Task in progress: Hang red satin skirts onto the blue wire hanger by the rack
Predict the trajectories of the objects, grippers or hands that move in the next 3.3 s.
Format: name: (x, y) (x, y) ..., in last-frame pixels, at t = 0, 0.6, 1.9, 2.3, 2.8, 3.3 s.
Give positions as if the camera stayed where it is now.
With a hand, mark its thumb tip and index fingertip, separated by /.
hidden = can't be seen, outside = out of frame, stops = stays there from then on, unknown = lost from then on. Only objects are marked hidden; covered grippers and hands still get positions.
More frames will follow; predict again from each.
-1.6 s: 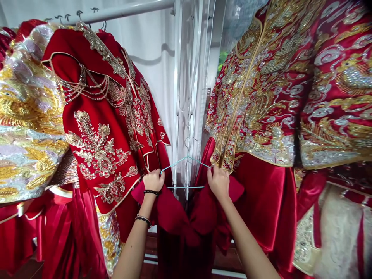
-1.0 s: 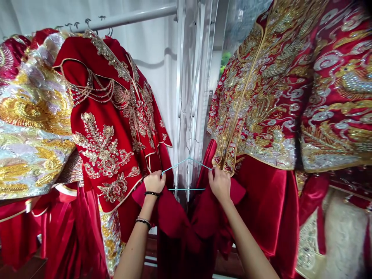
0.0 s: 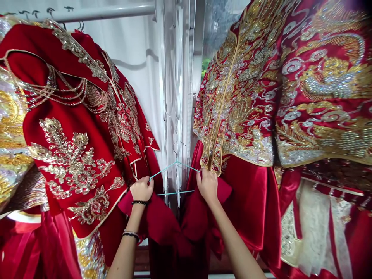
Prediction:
dark red satin dress: (178, 236) (177, 241) (178, 250) (178, 251) (178, 255) (178, 250)
left hand: (151, 178)/(148, 184) (151, 179)/(151, 181) (144, 192)/(140, 180) (143, 192)/(139, 182) (139, 194)/(139, 182) (139, 192)/(138, 187)
right hand: (198, 172)/(200, 173) (198, 173)/(199, 171) (206, 186)/(205, 171) (206, 184)/(207, 171) (208, 183)/(208, 171) (209, 180)/(208, 170)

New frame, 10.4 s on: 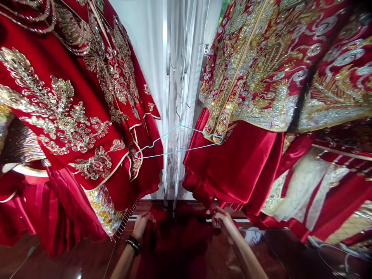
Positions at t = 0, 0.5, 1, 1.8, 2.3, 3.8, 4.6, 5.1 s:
dark red satin dress: (177, 244) (185, 244) (182, 243) (194, 240) (194, 248) (183, 250) (183, 248) (179, 231)
left hand: (151, 215)/(153, 219) (183, 219)/(178, 206) (205, 240)/(196, 221) (180, 214)/(173, 201) (204, 229)/(199, 231) (187, 219)/(185, 216) (174, 227)/(172, 221) (145, 190)/(151, 176)
right hand: (215, 215)/(211, 212) (210, 206)/(204, 195) (213, 207)/(206, 196) (231, 218)/(225, 202) (224, 222)/(216, 203) (184, 229)/(181, 219) (203, 223)/(203, 233) (222, 191)/(210, 186)

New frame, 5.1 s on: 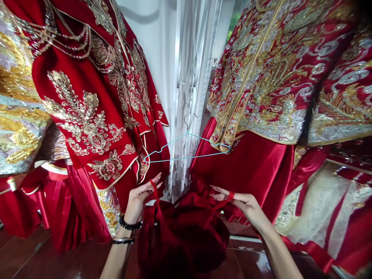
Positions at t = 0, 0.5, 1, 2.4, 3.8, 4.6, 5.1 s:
dark red satin dress: (183, 236) (182, 225) (176, 216) (180, 216) (184, 218) (186, 217) (187, 214)
left hand: (152, 193)/(158, 179) (149, 173)/(147, 160) (151, 161)/(151, 155) (158, 162)/(158, 168) (185, 163)/(196, 144) (191, 157)/(207, 139) (188, 158)/(203, 139)
right hand: (228, 200)/(216, 194) (215, 173)/(211, 165) (206, 161)/(204, 152) (191, 165)/(187, 159) (190, 167)/(187, 161) (192, 166)/(187, 164) (218, 166)/(213, 165)

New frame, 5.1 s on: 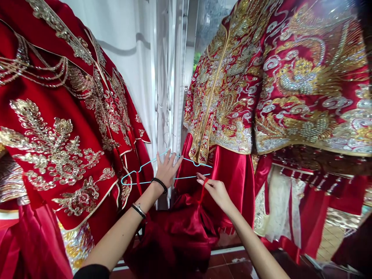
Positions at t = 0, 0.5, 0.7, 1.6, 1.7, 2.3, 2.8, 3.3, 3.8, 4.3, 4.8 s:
dark red satin dress: (174, 239) (177, 244) (179, 247) (178, 248) (179, 247) (177, 243) (175, 237) (175, 235) (175, 237) (173, 236) (167, 244)
left hand: (171, 176)/(183, 157) (166, 177)/(181, 158) (166, 178)/(180, 159) (167, 179)/(182, 159) (168, 179)/(182, 159) (170, 179)/(184, 159) (172, 179)/(185, 159) (175, 174)/(185, 158) (177, 174)/(186, 159) (159, 187)/(163, 174) (139, 226)/(132, 226)
right hand: (199, 181)/(195, 180) (209, 183)/(215, 194) (216, 182)/(219, 191) (206, 178)/(213, 185) (204, 177)/(211, 183) (192, 171)/(195, 175) (194, 170)/(198, 175) (197, 170)/(192, 166) (185, 175)/(186, 157) stops

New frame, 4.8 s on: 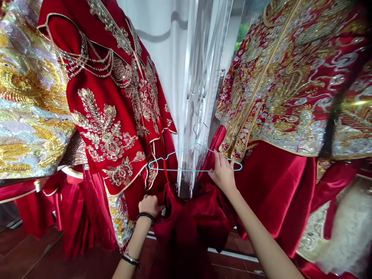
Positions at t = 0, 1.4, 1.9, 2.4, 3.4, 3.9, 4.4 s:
dark red satin dress: (189, 229) (188, 224) (186, 227) (181, 226) (188, 221) (190, 224) (193, 222)
left hand: (163, 206)/(157, 204) (153, 176)/(141, 160) (150, 171)/(136, 157) (159, 160)/(155, 147) (171, 161)/(168, 156) stops
right hand: (213, 169)/(215, 152) (209, 168)/(212, 151) (211, 169)/(212, 152) (209, 171)/(211, 152) (229, 202)/(225, 197) (225, 216)/(226, 215) (242, 177)/(244, 172)

